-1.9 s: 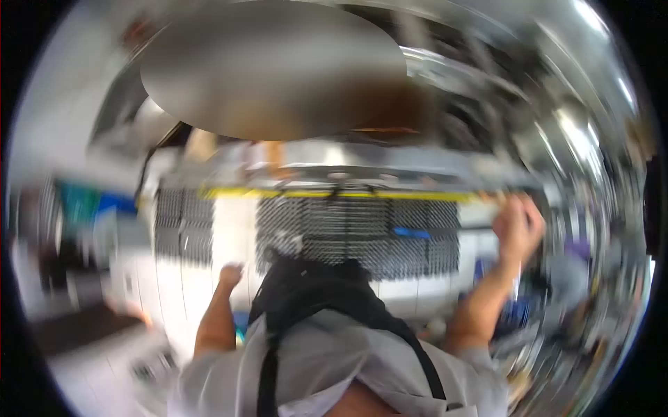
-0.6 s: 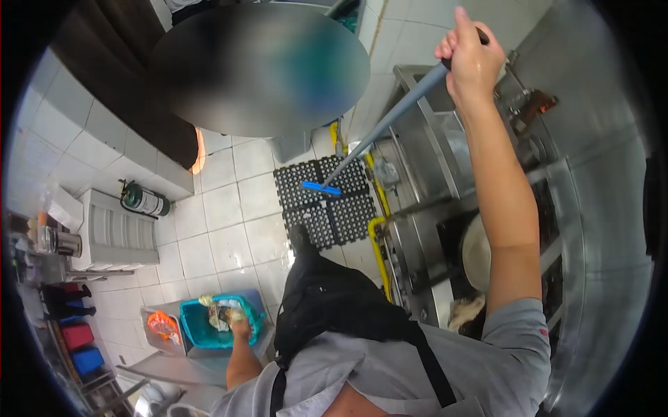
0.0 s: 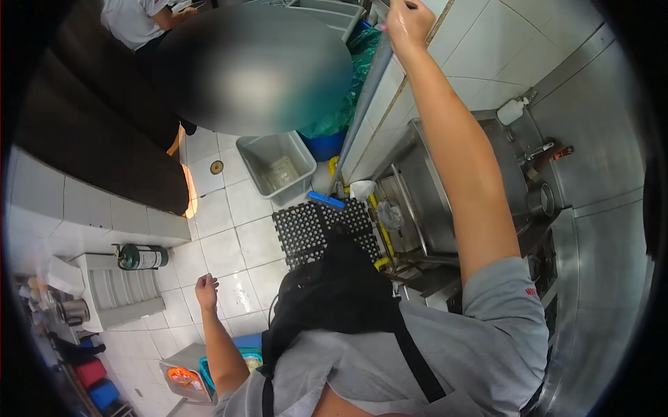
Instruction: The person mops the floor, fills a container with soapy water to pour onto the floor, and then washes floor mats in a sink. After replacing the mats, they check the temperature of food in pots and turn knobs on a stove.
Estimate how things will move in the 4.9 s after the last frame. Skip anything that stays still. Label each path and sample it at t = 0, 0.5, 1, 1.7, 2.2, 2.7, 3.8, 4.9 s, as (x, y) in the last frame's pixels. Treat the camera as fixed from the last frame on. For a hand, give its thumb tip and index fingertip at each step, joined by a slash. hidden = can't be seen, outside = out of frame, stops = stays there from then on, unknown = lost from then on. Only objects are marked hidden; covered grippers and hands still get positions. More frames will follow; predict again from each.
blue broom with gray handle: (361, 115) (346, 85) stops
clear rectangular plastic container: hidden (465, 194) (465, 194) (465, 194) (465, 194) (465, 194) (467, 200) (484, 196)
left hand: (209, 275)/(213, 277) (249, 299)/(241, 298) (218, 219)/(218, 225) (396, 153)/(395, 158) (504, 152)/(500, 155) (540, 162)/(535, 168) (464, 181)/(460, 178) (482, 158)/(475, 157)
right hand: outside/(390, 8) outside/(361, 2) (334, 93)/(348, 74) (466, 204)/(464, 204) (463, 216)/(465, 218) (476, 207)/(476, 212) (486, 212)/(488, 218) (506, 222)/(504, 223)

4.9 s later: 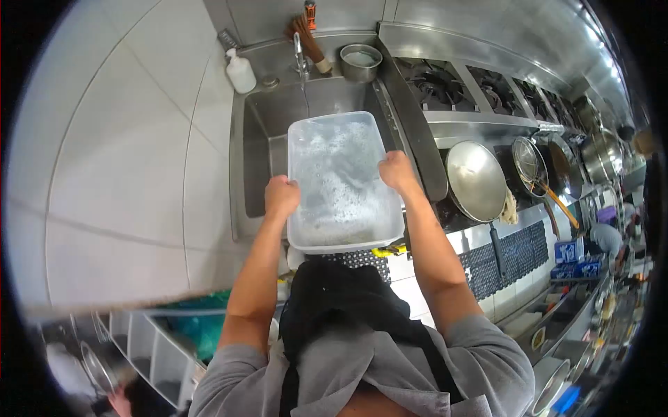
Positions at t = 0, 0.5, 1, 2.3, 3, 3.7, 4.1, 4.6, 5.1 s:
clear rectangular plastic container: (341, 182) (362, 292) (379, 349) (356, 274) (370, 322) (379, 314) (409, 364) (413, 352) (371, 340)
left hand: (292, 182)/(290, 192) (316, 303)/(313, 312) (343, 359)/(336, 365) (337, 262)/(334, 264) (346, 310)/(345, 308) (356, 312)/(358, 306) (384, 371)/(384, 370) (391, 383)/(390, 384) (355, 375)/(353, 376)
right hand: (385, 165)/(385, 164) (407, 282)/(406, 281) (417, 346)/(421, 350) (384, 268)/(386, 268) (396, 317)/(397, 319) (399, 322)/(398, 322) (437, 371)/(432, 373) (443, 396)/(432, 382) (393, 377)/(395, 362)

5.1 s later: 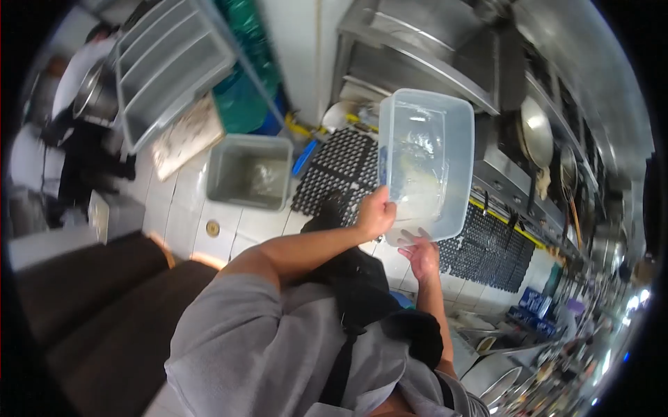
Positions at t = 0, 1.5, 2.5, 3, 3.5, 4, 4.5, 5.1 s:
clear rectangular plastic container: (426, 167) (209, 176) (214, 196) stops
black perforated rubber mat tile: (315, 195) (315, 195) (315, 195) (315, 195) (324, 200) (340, 218) (377, 213) (396, 226)
black perforated rubber mat tile: (353, 208) (353, 208) (353, 208) (353, 208) (366, 215) (393, 228) (399, 223) (400, 231)
left hand: (388, 201)/(386, 200) (217, 195)/(217, 197) (293, 242)/(286, 235) (325, 225)/(324, 228) (328, 214)/(327, 222) (336, 235)/(339, 235) (376, 235)/(375, 233) (388, 245)/(386, 244)
right hand: (417, 236)/(418, 227) (354, 257)/(355, 259) (365, 257)/(365, 260) (371, 236)/(373, 239) (378, 227)/(376, 230) (411, 243)/(410, 246) (397, 242)/(396, 245) (400, 252)/(400, 253)

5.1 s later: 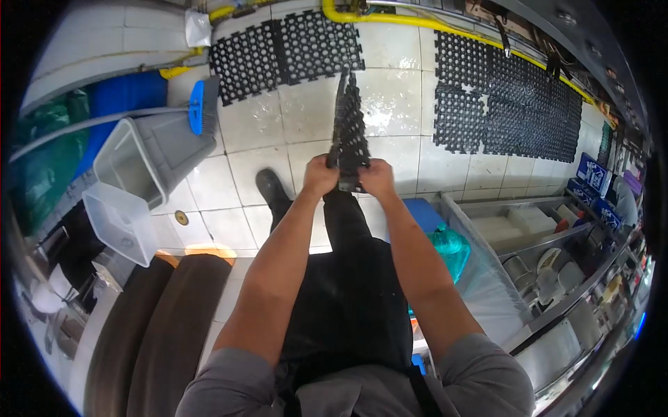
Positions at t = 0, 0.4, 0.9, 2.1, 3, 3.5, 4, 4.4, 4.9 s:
black perforated rubber mat tile: (341, 123) (193, 125) hidden hidden hidden hidden hidden hidden hidden
black perforated rubber mat tile: (356, 127) (430, 168) (409, 141) hidden hidden hidden hidden hidden hidden
black perforated rubber mat tile: (245, 65) (245, 65) (245, 65) (245, 65) (245, 65) (245, 65) (250, 82) (248, 76) (257, 78)
black perforated rubber mat tile: (319, 45) (319, 45) (319, 45) (319, 45) (319, 45) (319, 45) (324, 55) (323, 57) (337, 84)
left hand: (332, 167)/(331, 166) (150, 232)/(143, 202) unknown
right hand: (364, 168)/(367, 170) (439, 208)/(447, 211) (426, 202)/(440, 207) unknown

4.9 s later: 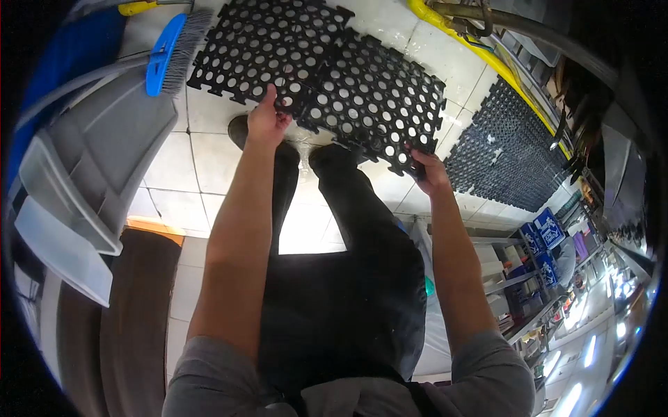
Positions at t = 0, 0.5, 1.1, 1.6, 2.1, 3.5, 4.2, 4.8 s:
black perforated rubber mat tile: (268, 52) (296, 28) (388, 141) (462, 219) hidden hidden hidden hidden
black perforated rubber mat tile: (378, 102) (462, 177) (450, 183) (425, 187) (440, 271) hidden hidden hidden
left hand: (271, 85)/(278, 94) (244, 97)/(244, 94) (334, 146)/(318, 142) (406, 218)/(397, 209) unknown
right hand: (414, 152)/(411, 142) (458, 214)/(461, 206) (448, 227)/(452, 219) (421, 239)/(426, 228) (443, 309)/(445, 299) unknown

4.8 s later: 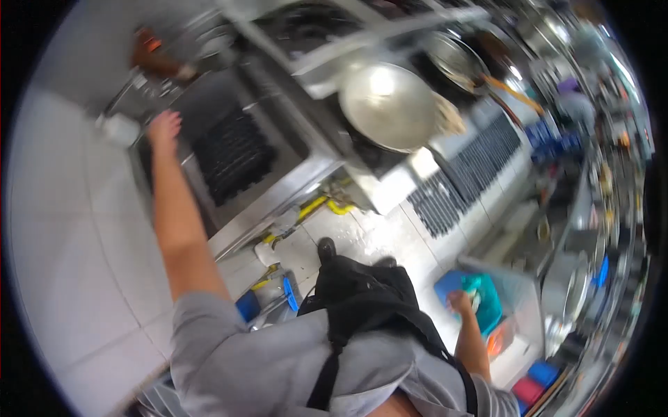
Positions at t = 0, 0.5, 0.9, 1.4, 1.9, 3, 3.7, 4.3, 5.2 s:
black perforated rubber mat tile: (426, 198) (426, 198) (426, 198) (426, 184) (432, 184) (427, 212) (413, 248) (409, 247) (421, 268)
black perforated rubber mat tile: (440, 219) (440, 219) (440, 219) (436, 217) (445, 216) (440, 256) (416, 302) (432, 315) (419, 276)
left hand: (167, 113)/(168, 110) (477, 244)/(472, 245) (445, 212)/(442, 215) (419, 195)/(412, 199) (424, 192)/(424, 195) (413, 215)/(412, 216) (398, 253)/(397, 253) (397, 253)/(395, 253) (410, 280)/(407, 280)
right hand: (448, 296)/(446, 296) (468, 280)/(466, 282) (463, 247)/(459, 248) (437, 222)/(430, 224) (447, 220)/(446, 221) (443, 265)/(441, 268) (421, 311)/(421, 312) (440, 322)/(441, 322) (418, 283)/(415, 287)

